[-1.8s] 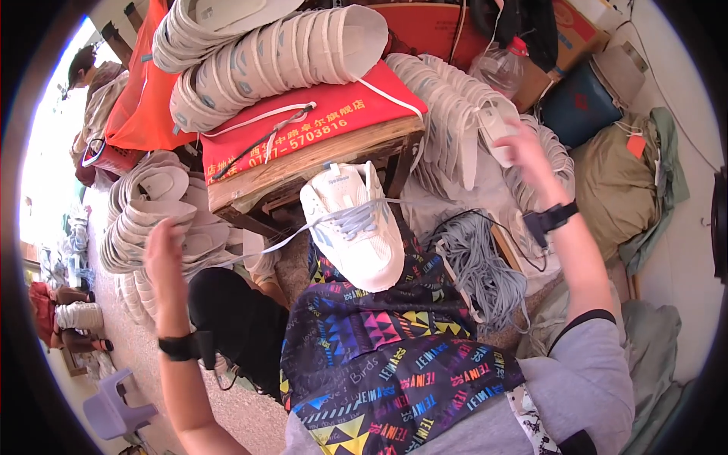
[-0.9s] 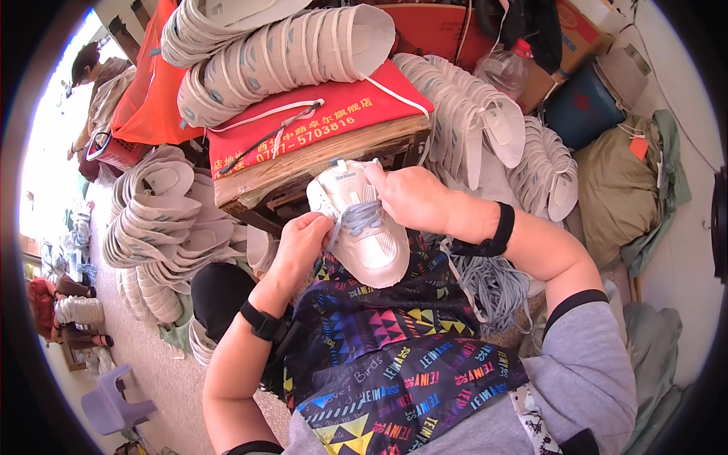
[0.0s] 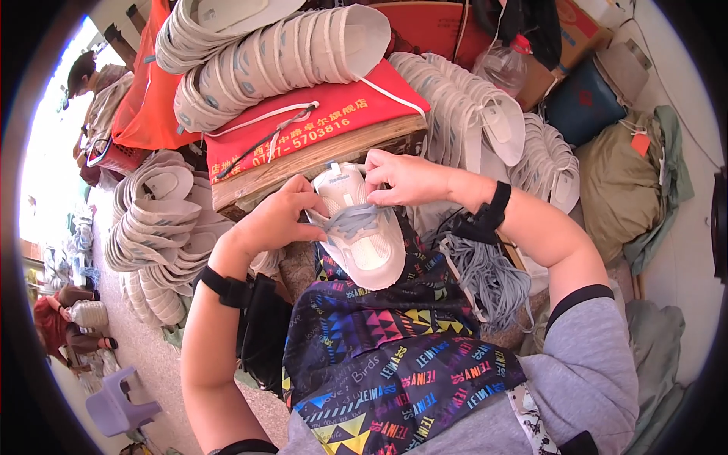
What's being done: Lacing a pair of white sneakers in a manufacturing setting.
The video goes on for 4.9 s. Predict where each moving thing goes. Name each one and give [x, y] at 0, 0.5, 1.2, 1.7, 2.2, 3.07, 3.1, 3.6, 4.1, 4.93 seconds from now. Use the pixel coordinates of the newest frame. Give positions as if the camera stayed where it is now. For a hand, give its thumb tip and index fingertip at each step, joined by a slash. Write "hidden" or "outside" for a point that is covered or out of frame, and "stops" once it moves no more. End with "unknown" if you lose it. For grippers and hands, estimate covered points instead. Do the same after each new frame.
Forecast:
light blue shoelace: [354, 220] [352, 221] [325, 227] [326, 229] [331, 231] [356, 212] [357, 212] [354, 224] [354, 219] [362, 214]
left hand: [316, 236]/[319, 215] [329, 222]/[323, 217] [245, 181]/[273, 185] [297, 218]/[303, 208] [313, 225]/[319, 222] [332, 211]/[326, 210] [333, 211]/[327, 210] [334, 212]/[329, 206] [336, 201]/[329, 195] [340, 210]/[333, 200]
right hand: [374, 206]/[378, 200] [361, 191]/[357, 186] [354, 202]/[349, 187] [346, 200]/[334, 183] [335, 204]/[327, 187] [347, 176]/[346, 171] [351, 179]/[351, 175] [365, 204]/[367, 199] [365, 204]/[367, 194] [389, 179]/[385, 167]

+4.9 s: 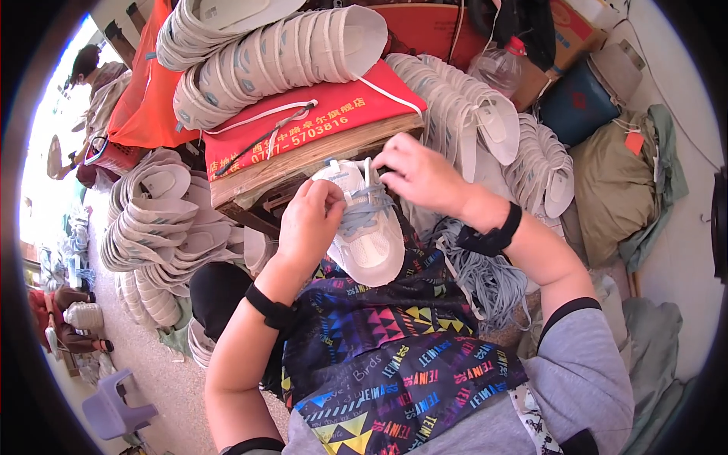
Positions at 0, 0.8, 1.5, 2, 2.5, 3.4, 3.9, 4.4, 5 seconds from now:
left hand: [340, 207]/[333, 197] [331, 199]/[328, 192] [324, 241]/[325, 233] [319, 225]/[318, 217] [330, 227]/[326, 223] [330, 204]/[323, 200] [213, 209]/[208, 208] [276, 208]/[269, 205] [340, 234]/[328, 236]
right hand: [389, 176]/[385, 165] [364, 195]/[365, 187] [418, 143]/[421, 140] [430, 146]/[434, 144] [479, 91]/[477, 90] [382, 212]/[382, 201] [385, 204]/[384, 196] [367, 192]/[365, 183] [362, 197]/[362, 187]

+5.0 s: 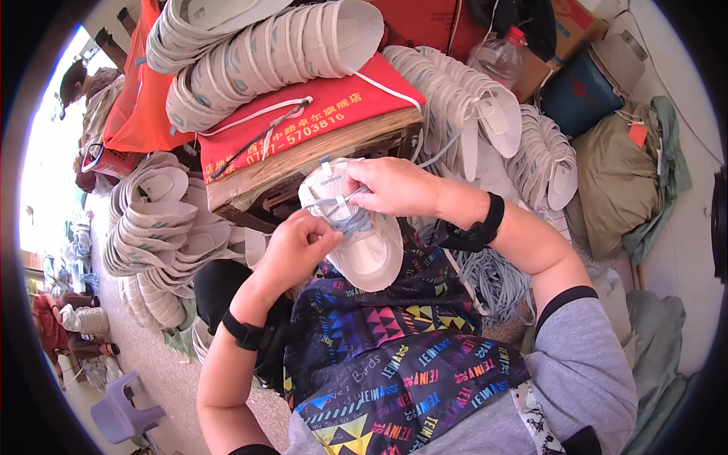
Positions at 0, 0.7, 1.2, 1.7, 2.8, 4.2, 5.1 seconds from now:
left hand: [337, 235]/[325, 237] [323, 210]/[313, 203] [311, 215]/[301, 219] [316, 222]/[322, 235] [160, 245]/[164, 239] [128, 294]/[137, 280] [227, 234]/[223, 213]
right hand: [358, 196]/[358, 186] [369, 193]/[368, 185] [350, 190]/[352, 183] [339, 208]/[345, 214] [395, 166]/[398, 163] [374, 188]/[377, 187] [355, 205]/[355, 195]

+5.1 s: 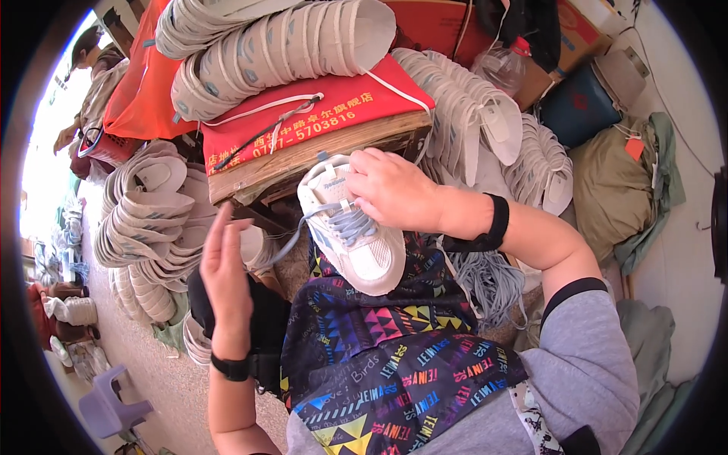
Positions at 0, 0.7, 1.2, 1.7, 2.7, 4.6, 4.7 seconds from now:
left hand: [229, 229]/[225, 207] [307, 217]/[314, 217] [319, 223]/[318, 236] [315, 223]/[318, 196] [333, 189]/[340, 194] [280, 207]/[285, 198] [279, 206]/[284, 199]
right hand: [362, 205]/[363, 195] [377, 191]/[365, 179] [382, 196]/[369, 187] [345, 185]/[349, 190] [305, 144]/[306, 143] [373, 191]/[375, 191] [374, 192]/[376, 192]

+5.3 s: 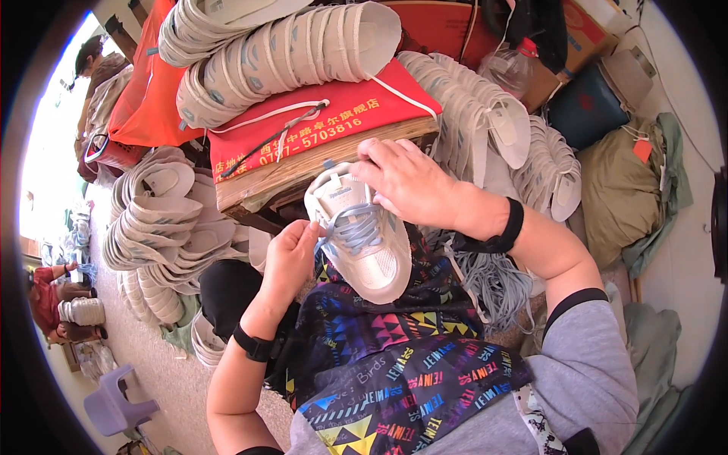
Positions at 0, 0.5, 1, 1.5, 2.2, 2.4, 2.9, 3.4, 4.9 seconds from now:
left hand: [315, 221]/[324, 236] [320, 223]/[328, 235] [318, 219]/[316, 197] [332, 205]/[327, 207] [263, 148]/[285, 144] [253, 204]/[268, 197] [288, 223]/[294, 214] [315, 226]/[318, 240] [338, 210]/[331, 209]
right hand: [378, 195]/[361, 173] [364, 204]/[374, 193] [317, 137]/[318, 152] [347, 162]/[341, 166] [321, 148]/[309, 169] [388, 127]/[381, 143] [394, 196]/[397, 200] [382, 196]/[392, 196] [340, 166]/[346, 163]

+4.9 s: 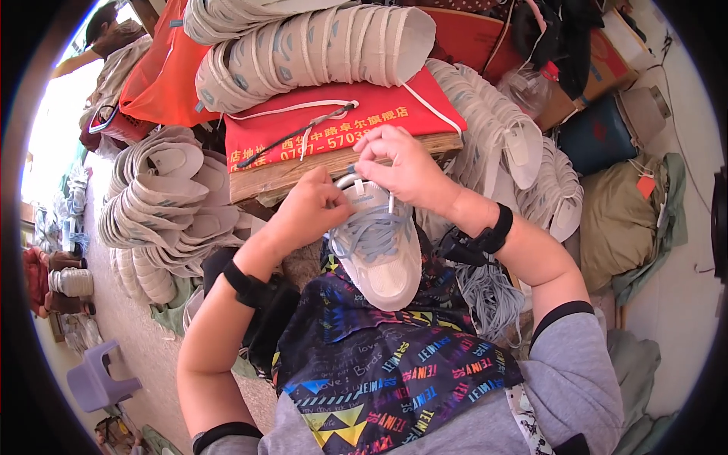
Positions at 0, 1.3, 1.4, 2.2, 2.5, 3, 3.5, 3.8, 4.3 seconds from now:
white sneaker upper with blue trim: [377, 241] [379, 233] [379, 233] [379, 233] [379, 233] [386, 297] [376, 294] [365, 291] [363, 297]
white sneaker upper with blue trim: hidden [266, 276] [252, 302] [357, 211] [366, 203] [377, 229] [375, 232] [372, 228] [368, 229]
left hand: [352, 211]/[344, 210] [276, 257]/[272, 261] [255, 275]/[259, 275] [322, 108]/[346, 136] [277, 136]/[292, 142] [356, 211]/[325, 162] [352, 215]/[325, 174] [340, 214]/[315, 174] [330, 215]/[305, 178]

